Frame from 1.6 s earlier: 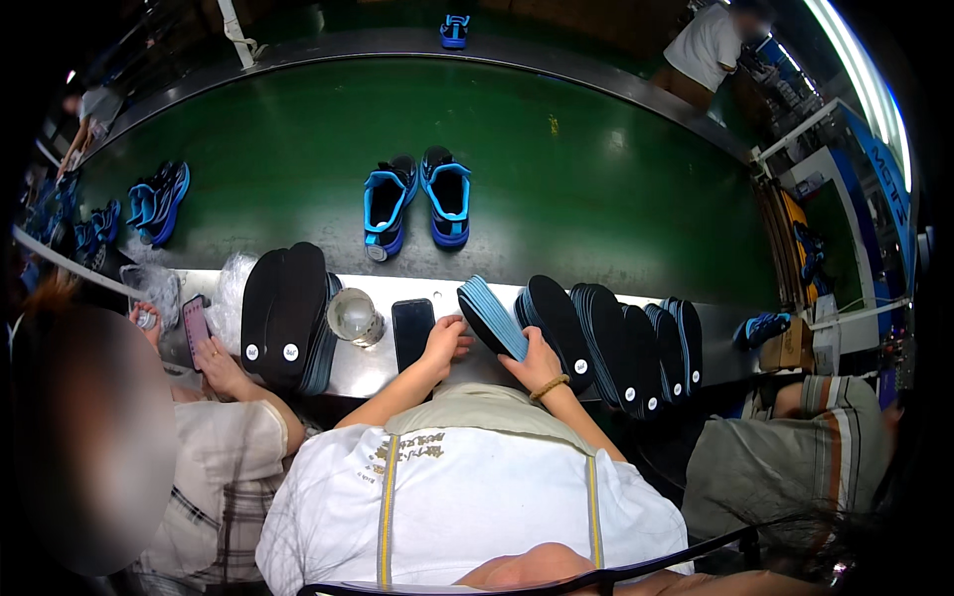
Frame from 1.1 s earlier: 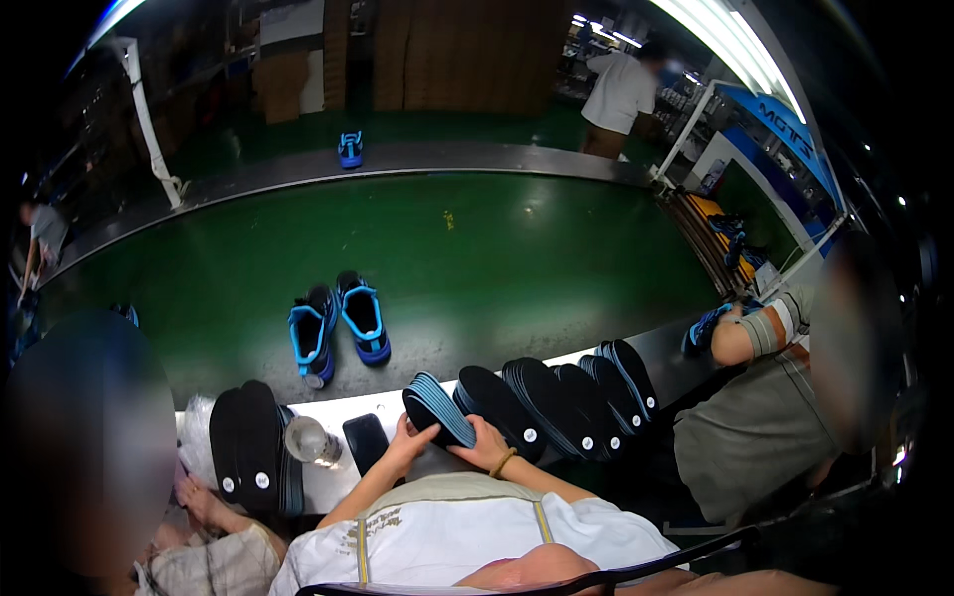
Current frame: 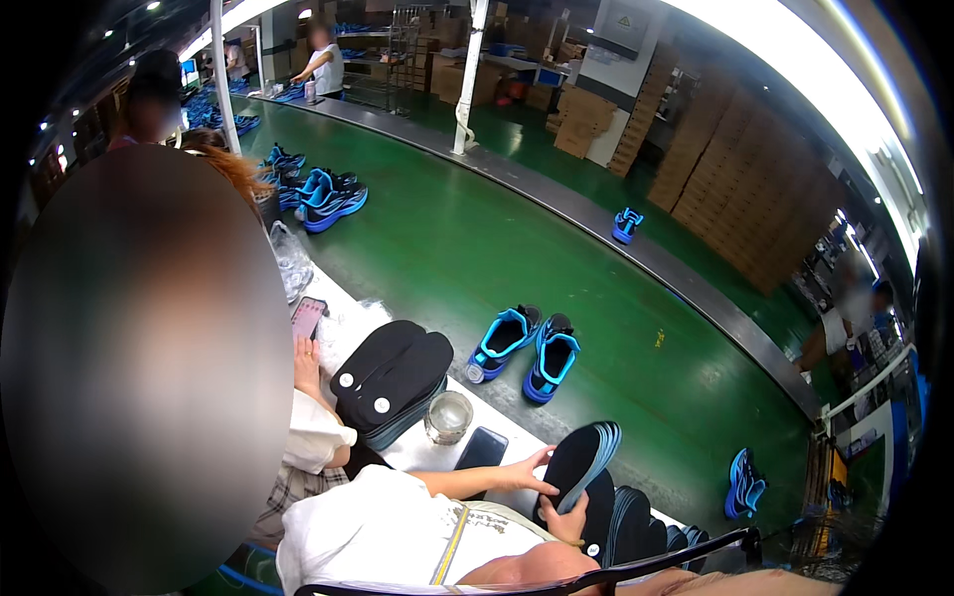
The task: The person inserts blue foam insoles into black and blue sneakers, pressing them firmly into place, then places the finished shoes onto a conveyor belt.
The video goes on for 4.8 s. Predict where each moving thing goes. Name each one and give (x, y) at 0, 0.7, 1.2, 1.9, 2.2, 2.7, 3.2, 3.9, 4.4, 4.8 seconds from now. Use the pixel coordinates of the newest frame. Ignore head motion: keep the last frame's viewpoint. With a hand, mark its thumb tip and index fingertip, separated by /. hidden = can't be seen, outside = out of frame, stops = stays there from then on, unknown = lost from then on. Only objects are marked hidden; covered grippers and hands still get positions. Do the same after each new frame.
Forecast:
stack of black and blue foam insoles: (580, 462) (549, 498) (552, 500) (545, 505) (544, 503) (544, 505) (584, 473) (557, 485) (729, 486) (569, 499)
left hand: (552, 493)/(557, 450) (526, 485)/(566, 455) (528, 483)/(565, 449) (517, 487)/(545, 452) (516, 487)/(543, 452) (521, 492)/(543, 457) (558, 410)/(564, 402) (556, 434)/(574, 447) (547, 425)/(570, 438) (565, 447)/(586, 456)
right hand: (541, 501)/(575, 488) (533, 537)/(569, 510) (537, 540)/(573, 525) (541, 539)/(569, 531) (539, 538)/(567, 529) (540, 537)/(567, 528) (581, 523)/(580, 505) (570, 533)/(561, 522) (689, 548)/(681, 533) (581, 545)/(575, 534)

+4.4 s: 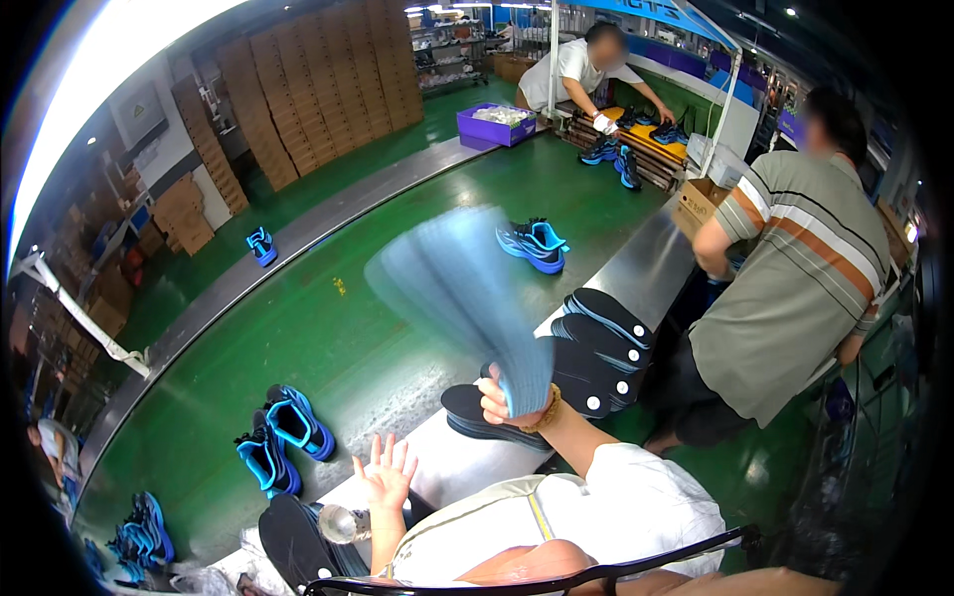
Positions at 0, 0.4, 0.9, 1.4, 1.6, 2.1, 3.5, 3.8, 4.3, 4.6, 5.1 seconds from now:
stack of black and blue foam insoles: (474, 310) (436, 461) (498, 325) (435, 443) (429, 443) (473, 439) (479, 441) (486, 438) stops
left hand: (353, 457)/(377, 436) (381, 447)/(399, 429) (371, 455)/(396, 434) (382, 446)/(405, 427) (370, 449)/(389, 431) (424, 453)/(407, 424) (449, 461)/(421, 434) (462, 456)/(432, 415) (497, 456)/(485, 415) (499, 450)/(492, 425) (497, 451)/(491, 424)
right hand: (527, 379)/(500, 386) (491, 465)/(483, 461) (532, 347)/(515, 358) (482, 464)/(480, 448) (477, 461)/(478, 437) (514, 462)/(511, 436) (513, 452)/(516, 424) unknown

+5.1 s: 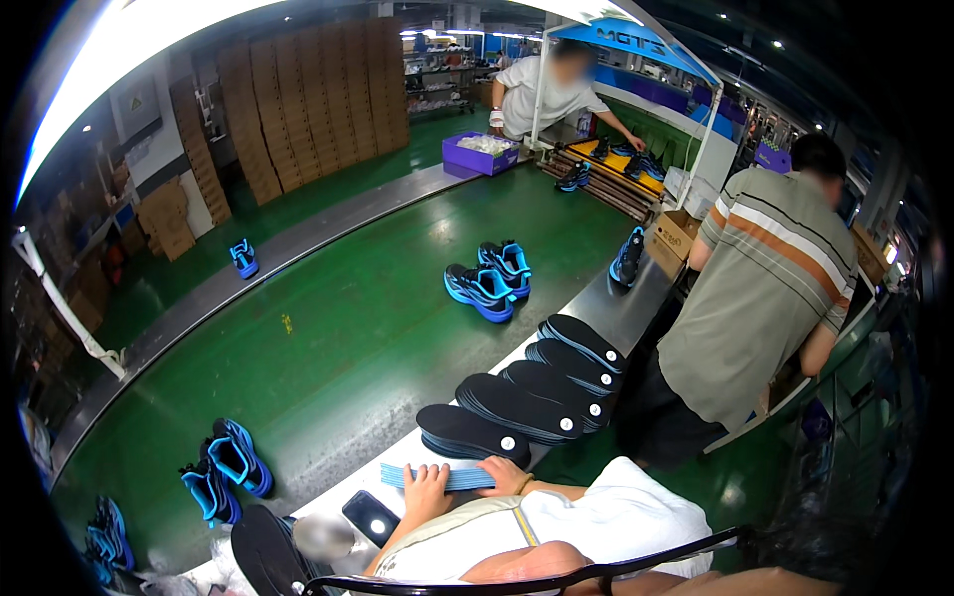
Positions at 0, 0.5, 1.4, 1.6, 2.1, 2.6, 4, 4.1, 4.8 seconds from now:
stack of black and blue foam insoles: (441, 478) (444, 474) (454, 476) (455, 474) (454, 477) (461, 476) (463, 469) (465, 467) (473, 462)
left hand: (451, 494)/(445, 467) (455, 492)/(449, 466) (458, 492)/(449, 465) (459, 491)/(449, 465) (458, 493)/(450, 468) (464, 489)/(455, 464) (472, 484)/(467, 456) (475, 483)/(469, 456) (483, 478)/(479, 450)
right hand: (479, 492)/(477, 466) (480, 491)/(479, 463) (483, 486)/(479, 464) (483, 485)/(479, 464) (482, 491)/(478, 465) (487, 489)/(485, 462) (499, 483)/(497, 454) (500, 482)/(498, 454) (510, 475)/(507, 447)

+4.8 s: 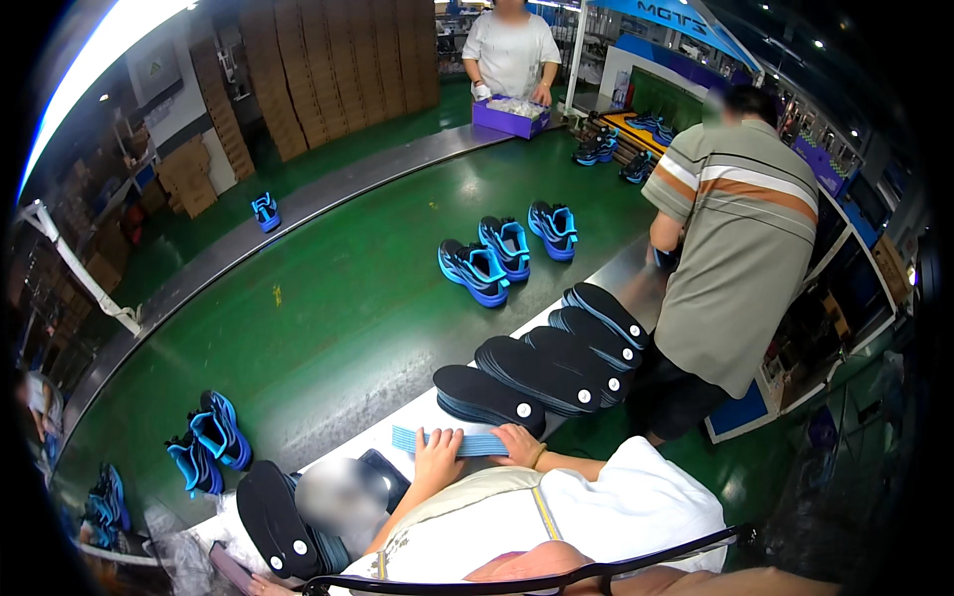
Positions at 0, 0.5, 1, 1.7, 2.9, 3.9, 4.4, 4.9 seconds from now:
stack of black and blue foam insoles: (455, 443) (460, 439) (465, 434) (471, 433) (481, 427) (494, 416) (508, 414) (508, 409)
left hand: (462, 460)/(460, 433) (469, 456)/(467, 430) (473, 454)/(472, 428) (480, 450)/(478, 424) (488, 445)/(487, 418) (502, 434)/(495, 404) (526, 433)/(518, 407) (479, 378)/(475, 370)

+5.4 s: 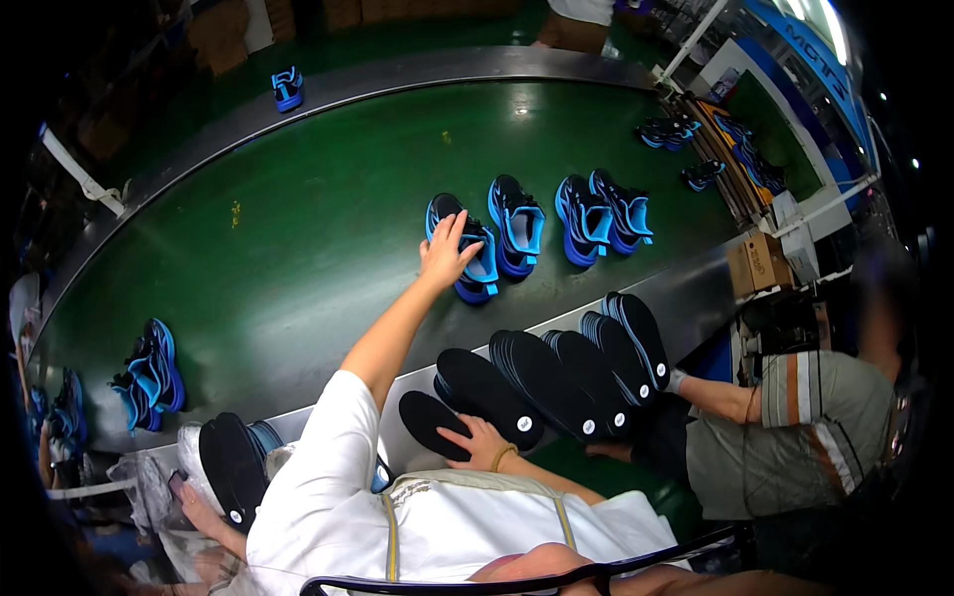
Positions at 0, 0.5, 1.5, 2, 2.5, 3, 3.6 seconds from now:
stack of black and blue foam insoles: (443, 428) (443, 428) (443, 428) (455, 422) (477, 437) (479, 436) (466, 430)
black and blue sneaker: (464, 249) (448, 269) (411, 286) stops
left hand: (476, 247)/(459, 214) (442, 209)/(440, 224) (389, 347)/(382, 332) (443, 435)/(445, 437) (458, 452)/(450, 457) (480, 440)/(464, 436) (449, 435)/(455, 439)
right hand: (453, 463)/(440, 430) (457, 463)/(445, 431) (472, 466)/(465, 422) (470, 451)/(486, 410) (535, 428)/(552, 410) (522, 424)/(532, 397) (491, 432)/(499, 413)

